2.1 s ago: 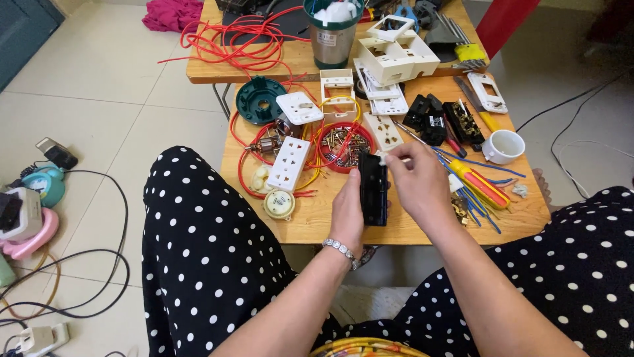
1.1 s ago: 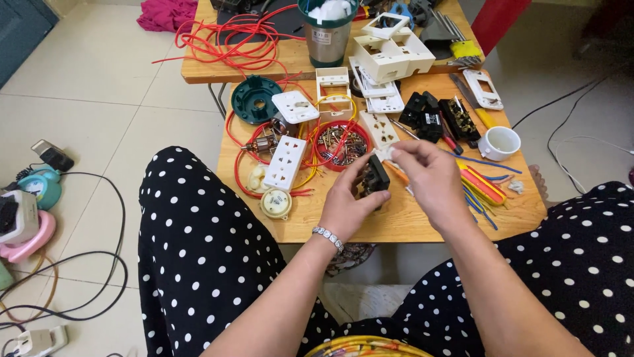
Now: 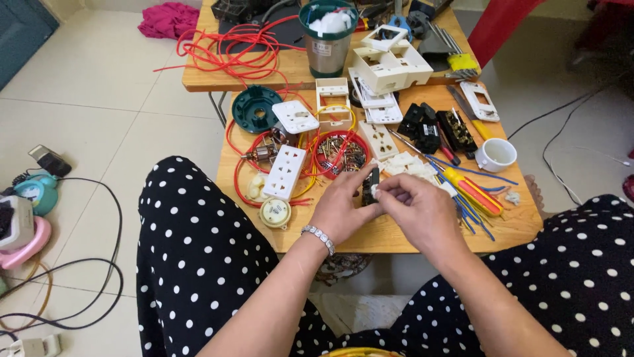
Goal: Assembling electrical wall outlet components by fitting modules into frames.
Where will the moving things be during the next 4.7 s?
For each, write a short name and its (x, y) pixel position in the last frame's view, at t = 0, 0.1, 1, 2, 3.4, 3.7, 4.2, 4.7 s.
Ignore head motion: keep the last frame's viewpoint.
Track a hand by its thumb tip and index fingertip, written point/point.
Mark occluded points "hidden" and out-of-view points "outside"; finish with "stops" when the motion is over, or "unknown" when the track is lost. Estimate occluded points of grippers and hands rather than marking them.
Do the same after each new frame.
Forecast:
black rectangular socket module: (371, 187) (370, 187) (368, 194) (368, 198) (368, 200) (358, 198) (358, 205) (356, 205)
small white cotton wad: (375, 191) (373, 193) (369, 174) (382, 192) (374, 187) (383, 187) (377, 183) (366, 187)
left hand: (385, 208)/(373, 165) (383, 206)/(373, 168) (359, 198)/(363, 172) (356, 203)/(368, 171) (366, 222)/(364, 184) (353, 222)/(348, 191) (360, 224)/(338, 187) (360, 222)/(341, 193)
right hand: (380, 202)/(381, 193) (380, 202)/(380, 194) (372, 183)/(371, 174) (386, 197)/(384, 190) (380, 196)/(378, 188) (387, 193)/(386, 186) (382, 186)/(382, 183) (370, 190)/(370, 188)

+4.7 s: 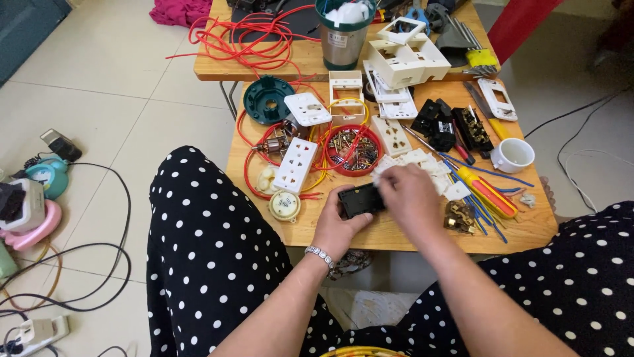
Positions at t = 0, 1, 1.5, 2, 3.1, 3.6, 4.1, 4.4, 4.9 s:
small white cotton wad: (378, 180) (378, 179) (375, 184) (385, 188) (378, 201) (384, 198) (391, 193) (389, 198) (384, 205)
right hand: (382, 184)/(382, 182) (379, 185)/(383, 185) (377, 188)/(380, 188) (389, 194)/(391, 194) (384, 205)/(386, 204) (392, 202)/(392, 202) (398, 199)/(399, 198) (396, 205)/(393, 200) (390, 210)/(389, 206)

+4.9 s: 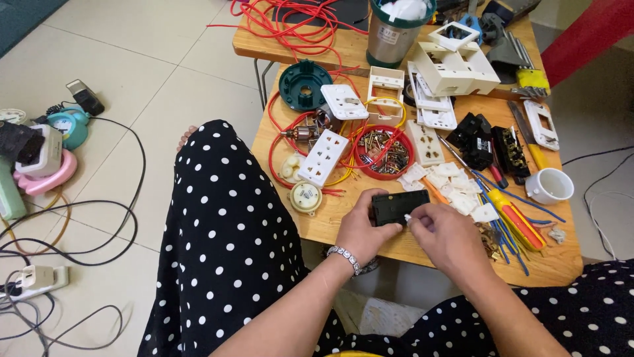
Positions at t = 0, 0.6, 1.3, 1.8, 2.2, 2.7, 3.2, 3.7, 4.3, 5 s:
black rectangular socket module: (400, 207) (401, 207) (402, 209) (404, 209) (400, 211) (401, 211) (400, 211) (397, 213) (393, 211) (386, 219)
small white cotton wad: (409, 218) (421, 211) (423, 201) (424, 203) (406, 218) (408, 216) (405, 219) (400, 222) (394, 219) (388, 215)
right hand: (416, 225)/(414, 220) (430, 216)/(428, 214) (428, 207)/(428, 208) (428, 211)/(427, 206) (415, 220)/(414, 220) (414, 224)/(416, 223) (413, 224)/(412, 223) (408, 229)/(404, 225) (395, 225)/(395, 230) (392, 216)/(392, 216)

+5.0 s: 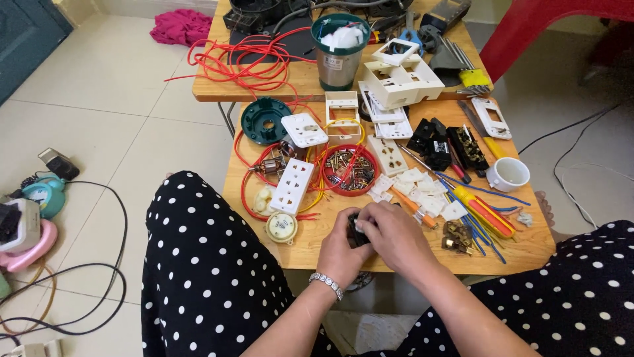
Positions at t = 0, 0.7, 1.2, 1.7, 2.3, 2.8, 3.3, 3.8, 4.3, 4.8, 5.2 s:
right hand: (361, 226)/(363, 227) (361, 229)/(361, 228) (361, 223)/(363, 222) (367, 230)/(368, 234) (366, 223)/(364, 225) (370, 227)/(366, 229) (376, 226)/(373, 227) (372, 226)/(371, 228) (362, 231)/(360, 224) (364, 232)/(361, 232) (361, 226)/(360, 225)

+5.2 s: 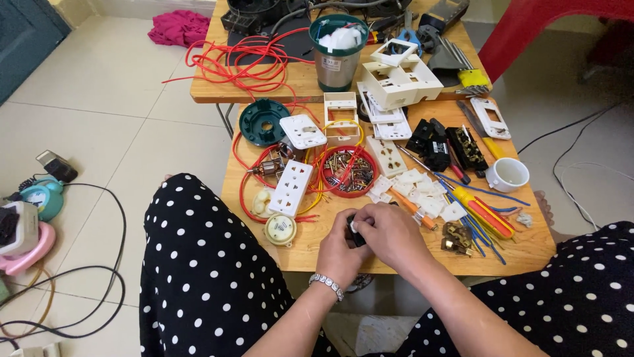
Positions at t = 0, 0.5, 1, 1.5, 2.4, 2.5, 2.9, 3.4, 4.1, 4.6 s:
black rectangular socket module: (355, 231) (359, 223) (364, 219) (383, 214) (369, 215) (370, 215) (370, 216) (371, 215) (354, 229) (356, 226)
small white cotton wad: (354, 226) (357, 235) (357, 234) (348, 236) (355, 241) (358, 240) (362, 241) (360, 243) (355, 228) (358, 229)
right hand: (360, 227)/(359, 226) (363, 236)/(364, 238) (365, 236)/(363, 236) (354, 236)/(353, 232) (366, 241)/(367, 242) (368, 240)/(369, 240) (370, 241)/(367, 238) (367, 242)/(364, 239) (359, 232)/(355, 224) (367, 235)/(359, 225)

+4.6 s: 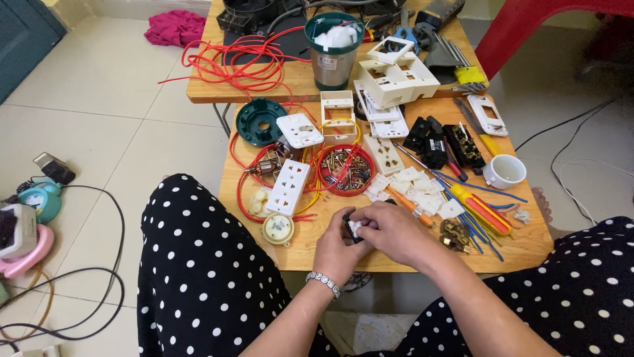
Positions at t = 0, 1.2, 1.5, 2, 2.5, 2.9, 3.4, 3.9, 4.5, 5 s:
black rectangular socket module: (353, 225) (363, 226) (371, 225) (374, 227) (366, 232) (364, 236) (369, 239) (372, 226) (353, 224) (353, 227)
small white cotton wad: (355, 228) (366, 209) (385, 206) (390, 203) (365, 197) (351, 203) (347, 204) (374, 198) (349, 213) (350, 215)
left hand: (377, 240)/(353, 212) (378, 249)/(357, 214) (378, 248)/(357, 212) (361, 219)/(361, 215) (352, 216)/(360, 212) (354, 216)/(363, 217) (352, 218)/(351, 206) (355, 220)/(350, 204) (375, 243)/(360, 225) (372, 246)/(359, 227)
right hand: (364, 234)/(356, 224) (369, 209)/(371, 209) (388, 205)/(391, 204) (394, 206)/(395, 205) (369, 200)/(370, 192) (354, 204)/(352, 198) (352, 206)/(345, 199) (378, 205)/(376, 198) (356, 215)/(351, 209) (353, 219)/(350, 214)

